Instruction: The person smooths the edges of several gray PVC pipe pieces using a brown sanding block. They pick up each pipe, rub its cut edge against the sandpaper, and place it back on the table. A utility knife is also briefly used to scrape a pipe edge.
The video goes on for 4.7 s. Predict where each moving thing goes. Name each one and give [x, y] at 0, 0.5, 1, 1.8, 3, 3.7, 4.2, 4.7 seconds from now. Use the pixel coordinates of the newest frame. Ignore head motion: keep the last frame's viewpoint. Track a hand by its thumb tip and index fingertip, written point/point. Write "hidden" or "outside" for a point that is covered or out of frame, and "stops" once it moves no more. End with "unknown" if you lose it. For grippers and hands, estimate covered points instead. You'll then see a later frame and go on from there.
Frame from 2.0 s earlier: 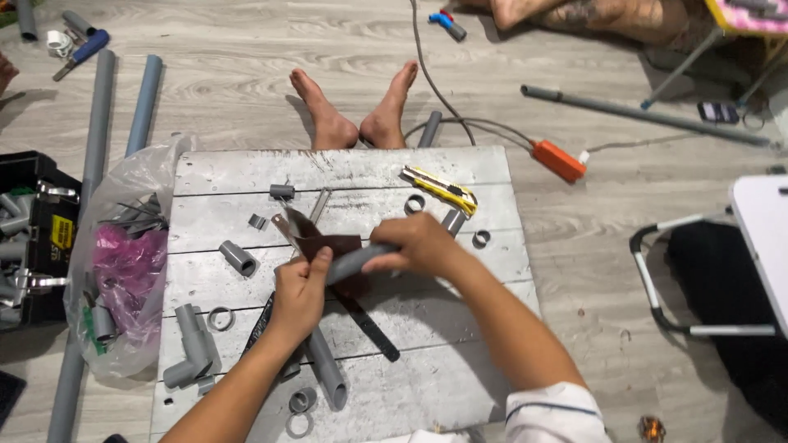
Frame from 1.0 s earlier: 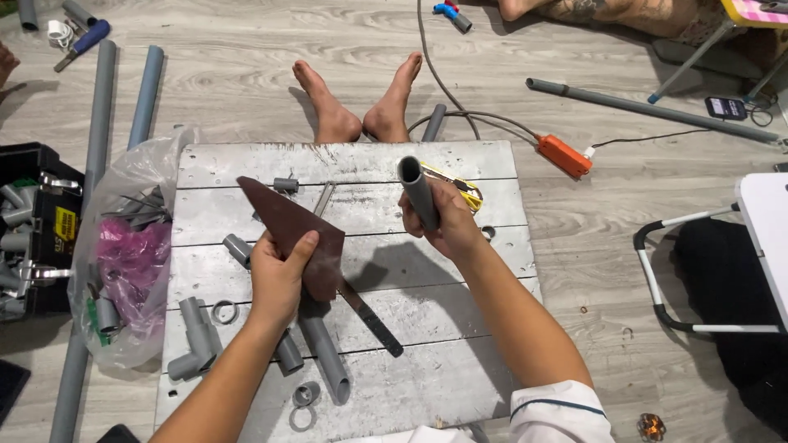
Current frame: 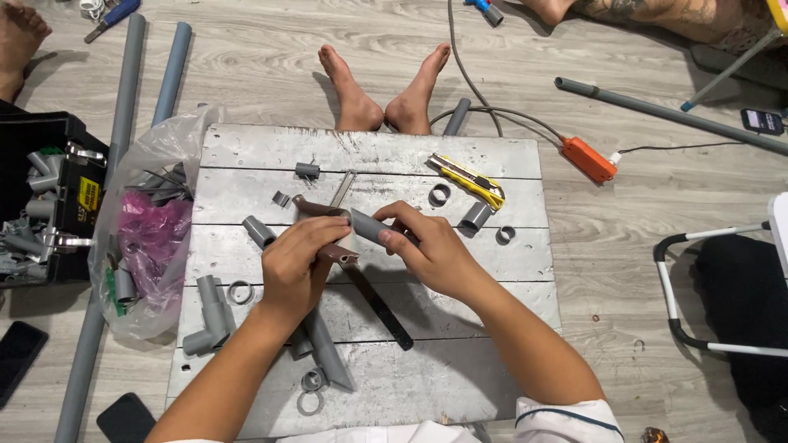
brown sandpaper sheet: [327, 231] [362, 232] [373, 229] [382, 237] [351, 243] [352, 248] [351, 250] [361, 237]
short gray angle-cut PVC pipe: [383, 233] [388, 243] [393, 244] [399, 244] [397, 234] [392, 242] [395, 245] [429, 221]
left hand: [346, 235]/[353, 228] [354, 242]/[353, 234] [351, 238]/[353, 232] [362, 246]/[363, 244] [354, 235]/[347, 237] [350, 235]/[344, 236] [341, 227]/[333, 229] [359, 252]/[335, 204]
right hand: [383, 228]/[374, 219] [388, 245]/[379, 235] [390, 252]/[386, 239] [396, 249]/[391, 239] [393, 246]/[394, 224] [388, 256]/[395, 240] [398, 250]/[399, 233] [434, 210]/[421, 196]

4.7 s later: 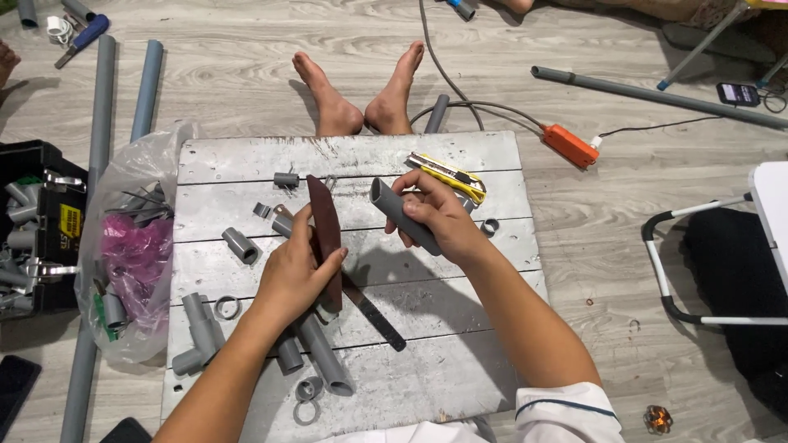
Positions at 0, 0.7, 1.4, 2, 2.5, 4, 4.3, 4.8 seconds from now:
brown sandpaper sheet: [325, 240] [281, 288] stops
short gray angle-cut PVC pipe: [405, 217] [348, 246] [285, 259] [304, 250] [297, 237] [299, 236] [298, 234] [288, 228]
yellow utility knife: [451, 176] [451, 176] [426, 164] [451, 141] [365, 230] [354, 248] [354, 246] [375, 213]
left hand: [340, 254]/[311, 208] [288, 216]/[285, 206] [273, 208]/[278, 194] [311, 227]/[310, 205] [298, 225]/[301, 200] [299, 238]/[310, 209] [301, 238]/[309, 207] [286, 222]/[300, 203]
right hand: [408, 205]/[396, 193] [354, 245]/[346, 237] [432, 163]/[439, 150] [453, 150]/[462, 138] [375, 236]/[357, 197] [363, 258]/[360, 241] [362, 259]/[355, 242] [378, 228]/[372, 208]

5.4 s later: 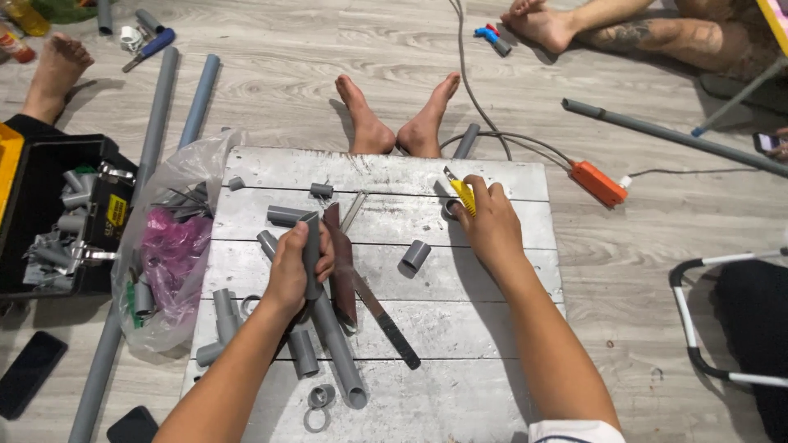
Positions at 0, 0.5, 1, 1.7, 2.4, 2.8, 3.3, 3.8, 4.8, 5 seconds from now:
brown sandpaper sheet: [341, 267] [341, 267] [341, 267] [392, 226] [378, 218] [413, 216] [398, 264] [398, 275] stops
short gray angle-cut PVC pipe: [310, 253] [295, 246] [270, 226] [318, 240] [357, 259] [360, 265] [323, 227] [340, 245] [251, 221] [232, 216]
longer gray angle-cut PVC pipe: [337, 346] [337, 346] [337, 346] [337, 346] [337, 346] [337, 346] [337, 346] [337, 346] [347, 307] [384, 234]
yellow utility knife: [463, 194] [470, 192] [473, 210] stops
left hand: [300, 217]/[326, 248] [273, 216]/[304, 238] [250, 204]/[265, 195] [314, 230]/[320, 208] [373, 267]/[369, 229] [382, 281]/[379, 242] [328, 229]/[330, 208] [341, 247]/[321, 222] [247, 198]/[233, 165] [232, 198]/[217, 163]
right hand: [458, 208]/[468, 181] [470, 200]/[477, 187] [382, 244]/[390, 222] [392, 232]/[405, 229] [389, 237]/[386, 214] [416, 210]/[409, 207] [388, 254]/[401, 241] [360, 275]/[378, 233] [350, 313]/[337, 299] [403, 250]/[391, 212]

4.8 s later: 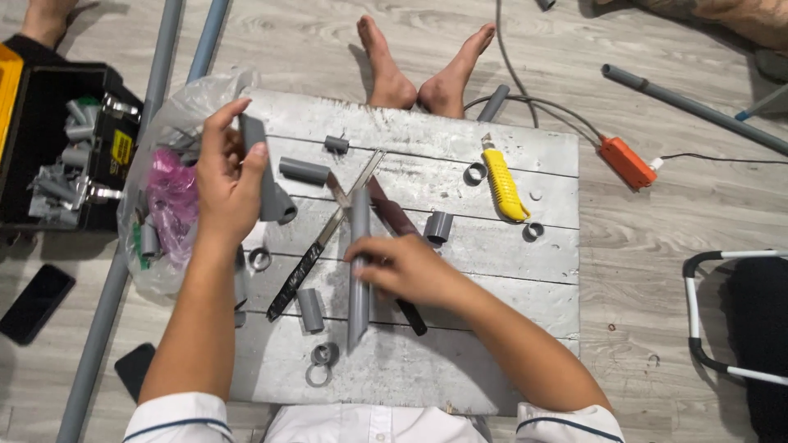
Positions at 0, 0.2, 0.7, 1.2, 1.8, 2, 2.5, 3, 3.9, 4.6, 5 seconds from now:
brown sandpaper sheet: [394, 218] [394, 218] [394, 218] [394, 218] [394, 218] [394, 218] [418, 263] [403, 207] [388, 193] [388, 199] [401, 213]
short gray angle-cut PVC pipe: [260, 169] [239, 161] [245, 175] [309, 198] [399, 223] [428, 195] [499, 151] [469, 178] [409, 202] [432, 193] [447, 208]
longer gray angle-cut PVC pipe: [358, 268] [406, 195] [433, 170] [458, 198] [469, 205] stops
left hand: [256, 142]/[242, 103] [240, 141]/[224, 99] [251, 165]/[241, 132] [317, 191]/[305, 145] [389, 233]/[371, 203] [382, 228]/[385, 183] [399, 261]/[405, 250] [386, 222]/[379, 217] [372, 219]/[384, 195] [372, 216]/[377, 202] [360, 208]/[363, 215]
right hand: [359, 274]/[346, 258] [419, 214]/[410, 172] [438, 189]/[441, 173] [456, 199]/[471, 193] [406, 242]/[406, 225] [432, 210]/[426, 194] [522, 140]/[491, 149] [462, 174]/[462, 166] [399, 212]/[417, 193] [390, 215]/[423, 186] [410, 226]/[428, 214]

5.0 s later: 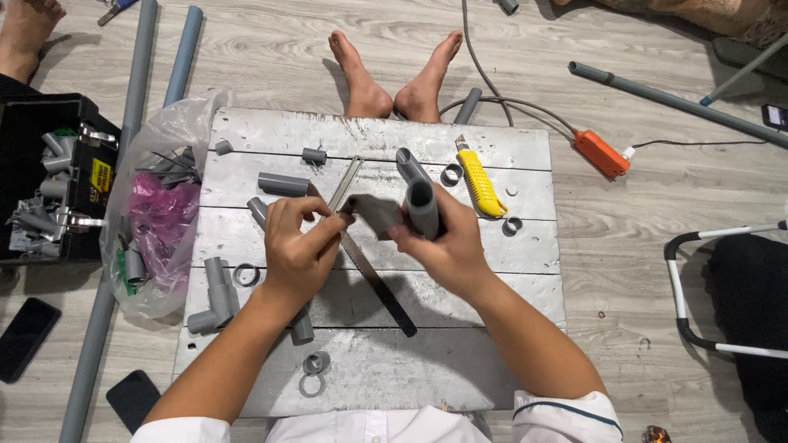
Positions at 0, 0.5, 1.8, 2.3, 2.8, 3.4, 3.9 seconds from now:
brown sandpaper sheet: [376, 215] [347, 184] [362, 189] [364, 189] [366, 187] [370, 188] [361, 195]
short gray angle-cut PVC pipe: [422, 208] [339, 282] [375, 222] [371, 223] [381, 209] [380, 216] [370, 222]
left hand: [341, 216]/[344, 222] [333, 212]/[333, 184] [341, 236]/[354, 213] [341, 232]/[353, 207] [347, 234]/[358, 212] [351, 235]/[362, 210] [335, 228]/[354, 210]
right hand: [388, 229]/[404, 216] [347, 255]/[347, 252] [380, 227]/[378, 219] [373, 230]/[378, 229] [386, 211]/[387, 215] [386, 215]/[382, 222] [368, 235]/[375, 211]

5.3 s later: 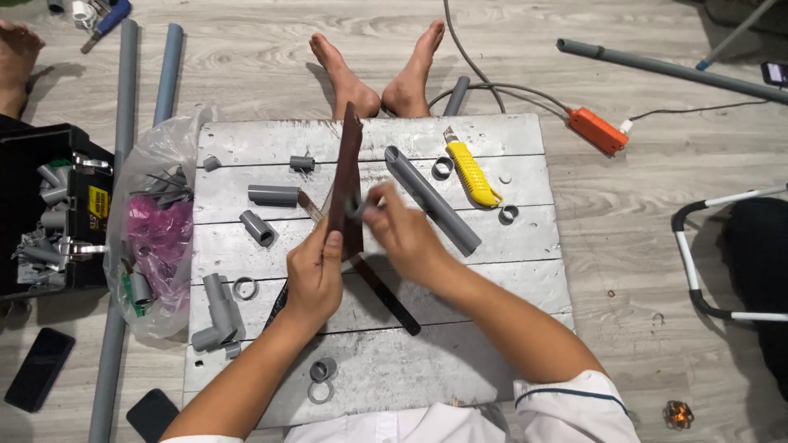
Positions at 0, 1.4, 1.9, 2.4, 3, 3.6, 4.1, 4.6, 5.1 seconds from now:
short gray angle-cut PVC pipe: [361, 208] [355, 220] [355, 218] [355, 229] [359, 217] [362, 203] [362, 208] [355, 216] [365, 203]
left hand: [329, 236]/[341, 205] [321, 227]/[342, 204] [324, 227]/[348, 237] [331, 228]/[348, 213] [329, 230]/[347, 211] [330, 236]/[352, 239] [330, 232]/[353, 241] [326, 233]/[350, 228] [333, 237]/[353, 217]
right hand: [366, 214]/[369, 203] [354, 225]/[356, 213] [355, 228]/[359, 212] [350, 244]/[360, 230] [353, 233]/[360, 214] [357, 216]/[365, 203] [356, 222]/[368, 209] [348, 232]/[354, 209] [359, 216]/[361, 206]

